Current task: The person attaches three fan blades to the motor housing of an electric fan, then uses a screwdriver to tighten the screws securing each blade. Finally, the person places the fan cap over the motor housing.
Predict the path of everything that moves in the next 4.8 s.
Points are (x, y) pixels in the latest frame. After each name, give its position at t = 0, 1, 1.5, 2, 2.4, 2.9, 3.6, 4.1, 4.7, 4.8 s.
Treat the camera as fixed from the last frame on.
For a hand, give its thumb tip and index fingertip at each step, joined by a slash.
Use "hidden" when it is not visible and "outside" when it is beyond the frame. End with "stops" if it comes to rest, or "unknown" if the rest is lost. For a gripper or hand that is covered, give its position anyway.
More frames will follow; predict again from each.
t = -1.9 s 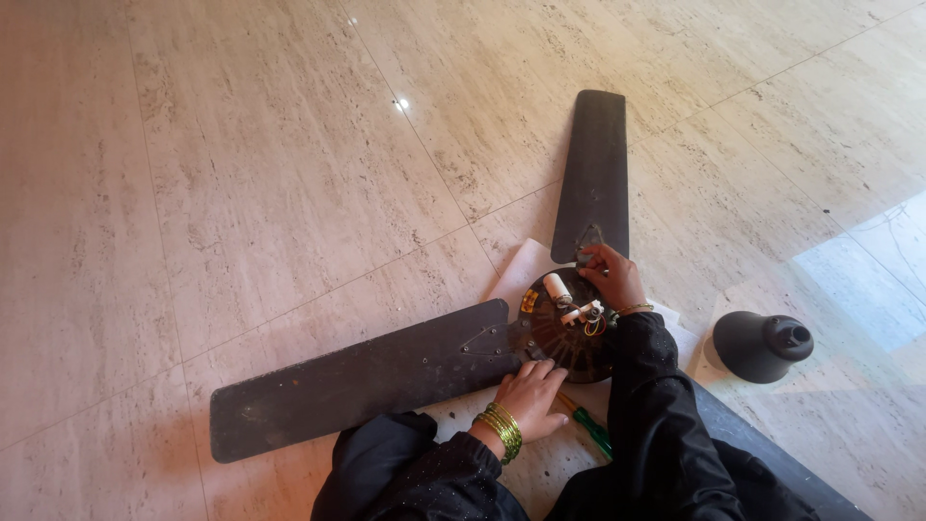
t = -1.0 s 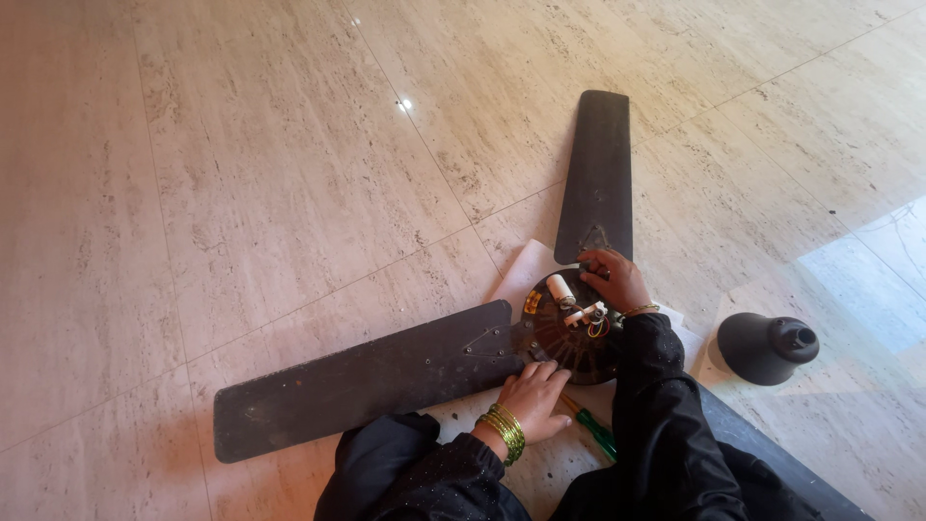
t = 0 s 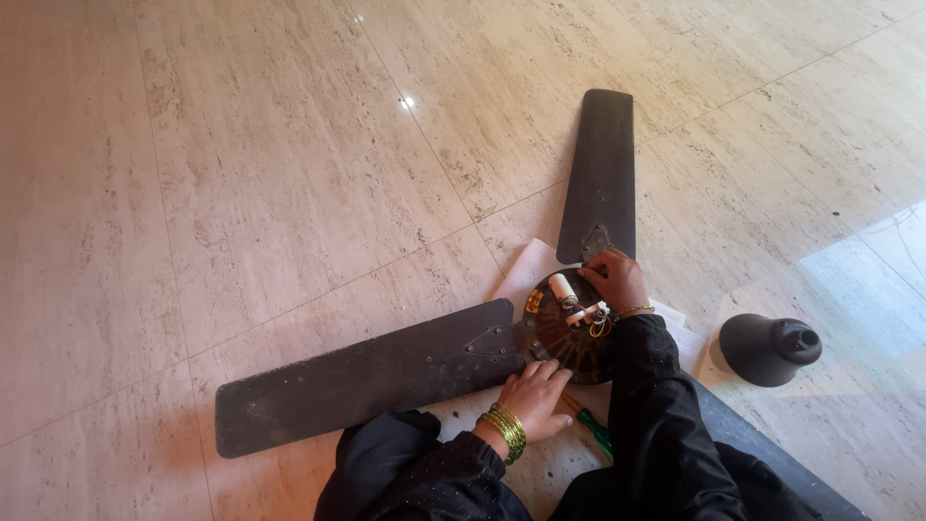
right hand: (582, 272)/(591, 268) (594, 274)/(601, 254) (592, 275)/(598, 267) (594, 275)/(602, 262) (603, 265)/(611, 261) (600, 272)/(608, 259) (598, 279)/(604, 262) (602, 267)/(611, 255) stops

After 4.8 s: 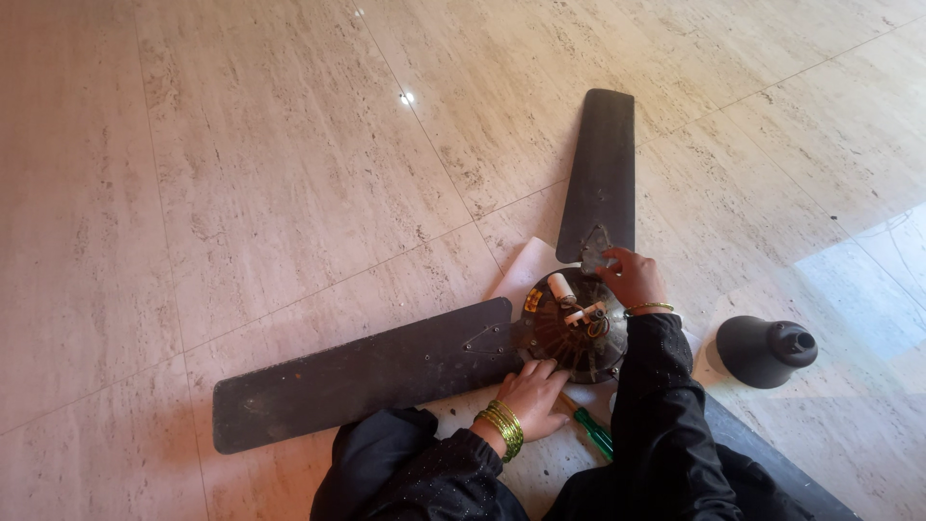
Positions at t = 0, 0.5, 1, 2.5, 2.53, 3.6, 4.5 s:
green-handled screwdriver: (583, 417) (583, 417) (583, 417) (583, 417) (583, 417) (583, 417) (574, 390)
left hand: (565, 420)/(565, 374) (566, 420)/(566, 372) (565, 421)/(564, 376) (564, 423)/(566, 377) (564, 422)/(565, 376) (564, 408)/(558, 368) (546, 433)/(531, 386)
right hand: (599, 261)/(609, 252) (607, 257)/(619, 260) (610, 272)/(605, 263) (584, 266)/(598, 270) (583, 267)/(597, 269) (621, 376)/(625, 354) (558, 443)/(566, 410)

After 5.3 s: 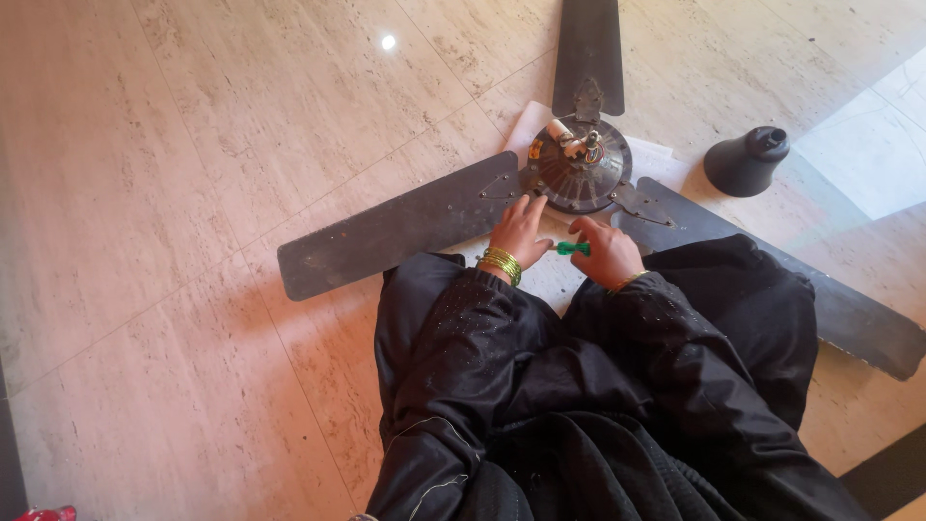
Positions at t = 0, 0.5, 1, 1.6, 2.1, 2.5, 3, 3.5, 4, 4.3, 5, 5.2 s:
green-handled screwdriver: (564, 247) (638, 93) (622, 92) (625, 90) (624, 90) (618, 94) (619, 83) stops
left hand: (550, 243)/(541, 197) (562, 225)/(555, 195) (584, 275)/(582, 244) (582, 277)/(578, 247) stops
right hand: (573, 253)/(573, 233) (670, 80)/(681, 57) (647, 96)/(652, 84) (653, 91)/(658, 78) (646, 91)/(652, 79) (630, 99)/(642, 77) (646, 81)/(650, 50) (630, 72)/(641, 50) (631, 70)/(645, 55) (629, 71)/(644, 57) (628, 72)/(629, 41) (629, 71)/(643, 50)

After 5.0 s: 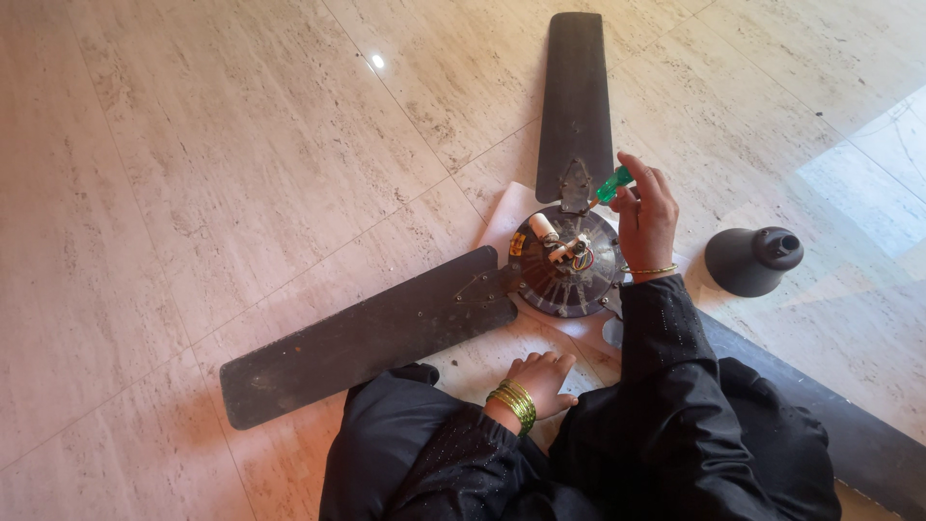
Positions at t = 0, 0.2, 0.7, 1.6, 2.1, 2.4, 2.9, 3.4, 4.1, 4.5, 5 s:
green-handled screwdriver: (603, 194) (610, 195) (614, 198) (617, 196) (593, 199) (588, 202) (584, 205) (584, 204) (572, 215) (591, 203) (599, 202)
right hand: (624, 189)/(625, 157) (625, 186)/(642, 167) (622, 183)/(644, 171) (629, 185)/(649, 166) (609, 198)/(605, 182) (601, 202)/(595, 186) (597, 206)/(591, 189) (596, 207)/(590, 190) (575, 223)/(565, 202) (606, 199)/(612, 183) (618, 194)/(627, 171)

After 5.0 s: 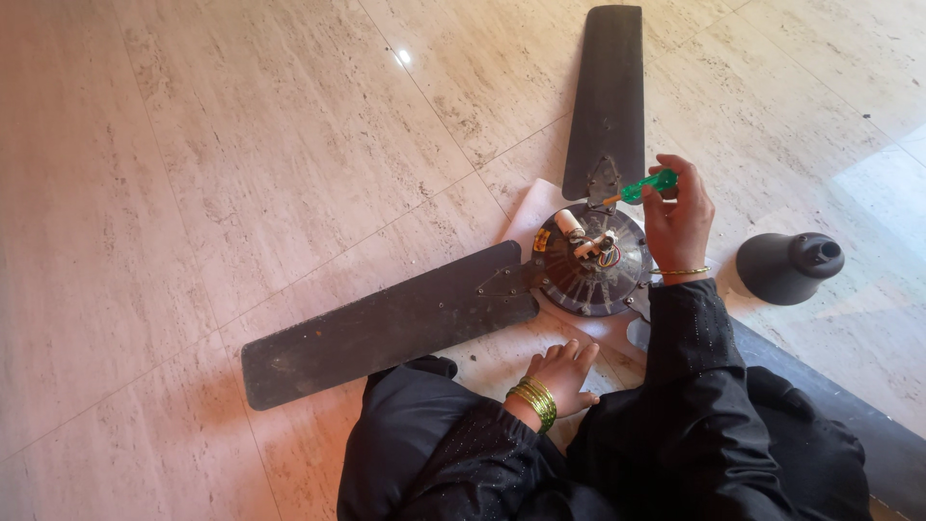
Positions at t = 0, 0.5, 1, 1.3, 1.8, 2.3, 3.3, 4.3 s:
right hand: (649, 186)/(659, 162) (642, 189)/(642, 161) (638, 191)/(638, 162) (638, 190)/(638, 160) (641, 186)/(647, 160) (648, 189)/(652, 165) (625, 190)/(647, 181) (629, 192)/(642, 180)

